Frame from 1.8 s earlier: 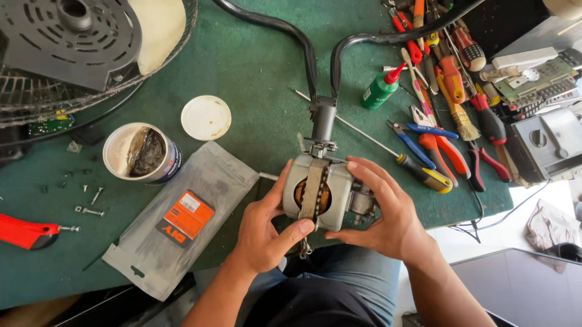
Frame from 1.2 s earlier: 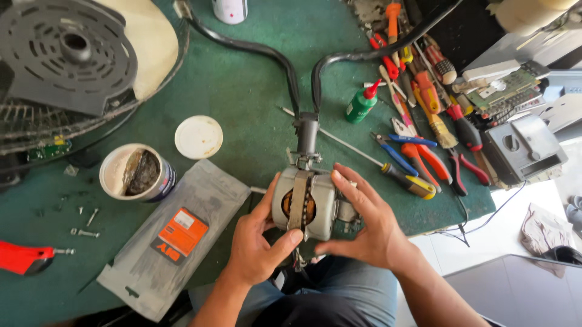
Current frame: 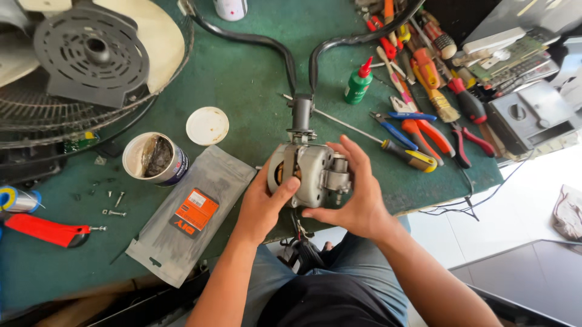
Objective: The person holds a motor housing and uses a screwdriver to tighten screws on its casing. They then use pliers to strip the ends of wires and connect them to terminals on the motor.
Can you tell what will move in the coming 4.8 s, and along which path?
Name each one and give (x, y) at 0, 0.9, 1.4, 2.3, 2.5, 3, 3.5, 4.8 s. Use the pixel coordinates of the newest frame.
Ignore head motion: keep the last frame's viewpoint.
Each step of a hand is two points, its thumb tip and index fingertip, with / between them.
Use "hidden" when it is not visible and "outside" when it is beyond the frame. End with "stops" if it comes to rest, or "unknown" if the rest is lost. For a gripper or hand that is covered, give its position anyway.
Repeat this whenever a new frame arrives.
gray fan motor with black tubular stand: (304, 175) (278, 219) (283, 199) (273, 199) (287, 209) (272, 202) (292, 228) (350, 237)
green oil bottle with red nozzle: (358, 84) (358, 84) (358, 84) (304, 7) (312, 34) stops
long screwdriver with black and yellow handle: (377, 141) (377, 141) (377, 141) (377, 141) (377, 141) (403, 165) (471, 134) (449, 118)
left hand: (299, 181)/(281, 145) (244, 214)/(295, 192) (254, 196)/(301, 176) (241, 196)/(296, 177) (262, 194)/(317, 193) (243, 196)/(291, 180) (259, 228)/(310, 202) (350, 247)/(328, 202)
right hand: (306, 213)/(350, 137) (345, 231)/(356, 175) (343, 104)/(382, 51) (289, 26)/outside (336, 77)/(344, 47) (403, 172)/(403, 134) (471, 149)/(495, 122) (365, 284)/(379, 201)

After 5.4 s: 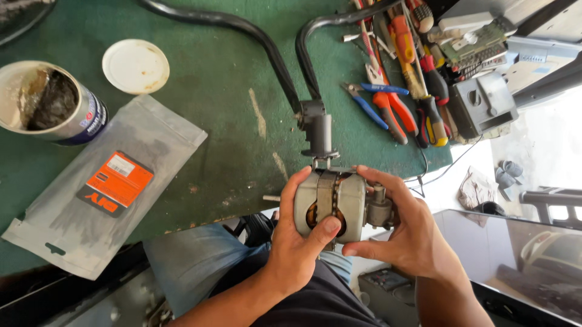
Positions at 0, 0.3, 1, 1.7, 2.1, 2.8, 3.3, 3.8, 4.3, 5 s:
left hand: (334, 221)/(309, 172) (334, 216)/(312, 167) (331, 225)/(305, 177) (332, 230)/(311, 182) (332, 231)/(309, 181) (331, 229)/(305, 177) (333, 230)/(307, 178) (330, 223)/(306, 172) (316, 213)/(306, 169) (314, 214)/(307, 169)
right hand: (347, 253)/(363, 170) (349, 246)/(364, 160) (340, 262)/(365, 172) (341, 252)/(369, 178) (338, 249)/(369, 178) (342, 260)/(371, 179) (343, 257)/(367, 176) (342, 253)/(368, 173) (344, 262)/(368, 162) (338, 259)/(354, 178)

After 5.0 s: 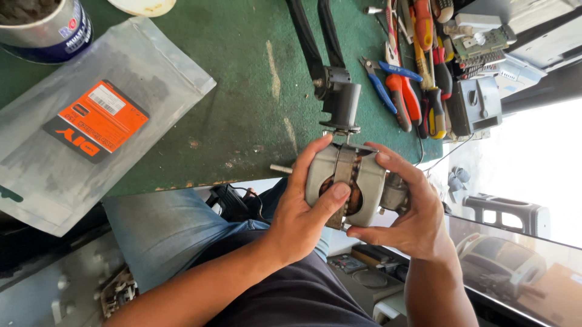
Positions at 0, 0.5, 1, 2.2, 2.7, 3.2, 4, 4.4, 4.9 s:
gray fan motor with black tubular stand: (346, 184) (342, 190) (345, 191) (343, 192) (342, 192) (344, 184) (347, 183) (305, 155) (283, 146)
left hand: (342, 188)/(331, 141) (336, 193)/(325, 148) (339, 199)/(328, 156) (340, 199)/(329, 157) (340, 199)/(328, 156) (344, 193)/(332, 148) (334, 197)/(305, 123) (248, 143)/(338, 129) (224, 140)/(314, 124)
right hand: (352, 238)/(383, 156) (349, 253)/(398, 152) (353, 243)/(387, 160) (351, 244)/(381, 160) (347, 248)/(385, 159) (352, 242)/(379, 164) (408, 258)/(431, 135) (350, 172)/(363, 149) (362, 175)/(374, 176)

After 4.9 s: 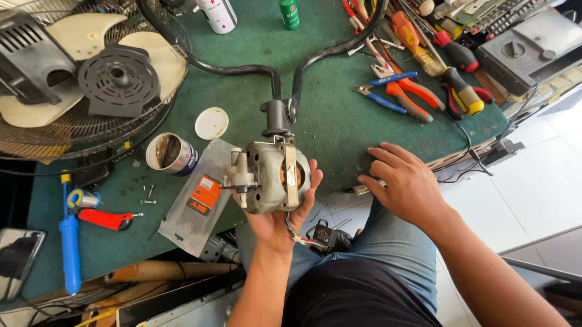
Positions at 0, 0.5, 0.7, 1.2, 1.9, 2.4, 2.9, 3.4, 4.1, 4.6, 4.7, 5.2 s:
gray fan motor with black tubular stand: (271, 176) (289, 180) (291, 178) (282, 169) (282, 165) (267, 161) (276, 171) (278, 172) (270, 163) (266, 163) (271, 162) (274, 162)
left hand: (231, 184)/(290, 155) (247, 187)/(283, 164) (249, 182)/(282, 159) (295, 174)/(258, 143) (310, 186)/(249, 161) (294, 179)/(235, 160) (293, 184)/(247, 168) (290, 183)/(245, 171) (279, 186)/(229, 165) (277, 182)/(229, 166) (278, 181)/(229, 165) (287, 186)/(234, 163)
right hand: (359, 178)/(373, 175) (310, 169)/(317, 137) (315, 168)/(312, 140) (348, 151)/(339, 138) (305, 180)/(314, 139) (331, 155)/(333, 143) (210, 175)/(223, 169) (231, 181)/(232, 163) (236, 171)/(237, 156) (227, 170)/(230, 161) (235, 171)/(236, 151) (231, 176)/(232, 155)

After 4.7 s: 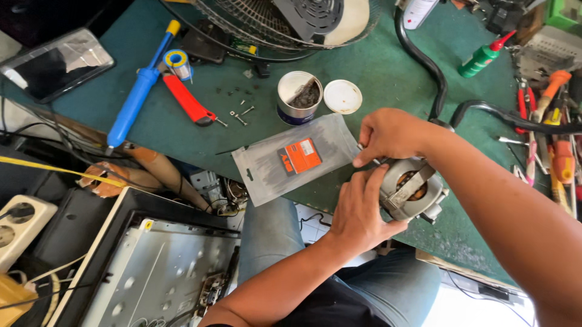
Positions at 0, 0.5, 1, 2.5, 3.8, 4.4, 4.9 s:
gray fan motor with black tubular stand: (411, 189) (409, 190) (404, 190) (396, 188) (399, 187) stops
right hand: (358, 164)/(365, 145) (354, 167)/(361, 146) (351, 157)/(351, 145) (349, 161)/(350, 144) (352, 158)/(349, 136) (364, 155)/(357, 137) (358, 153)/(354, 132)

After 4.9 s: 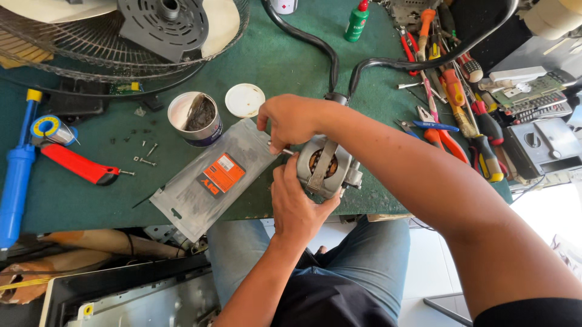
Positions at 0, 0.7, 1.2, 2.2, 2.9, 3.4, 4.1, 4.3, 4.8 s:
small silver bolt with nut: (127, 173) (127, 173) (124, 171) hidden hidden (322, 272) (327, 275) stops
left hand: (335, 191)/(295, 152) (340, 216)/(276, 163) (112, 180)/(121, 166) (320, 285)/(309, 276) (321, 275)/(318, 274) (329, 282)/(325, 267) (327, 278)/(320, 273) (322, 273)/(317, 277) (324, 276)/(319, 282)
right hand: (272, 151)/(264, 132) (391, 117)/(385, 113) (373, 206)/(380, 191) (327, 297)/(320, 281) (329, 283)/(334, 286) (332, 277)/(336, 278) (331, 279)/(333, 273) (331, 276)/(335, 275) (341, 280)/(330, 271)

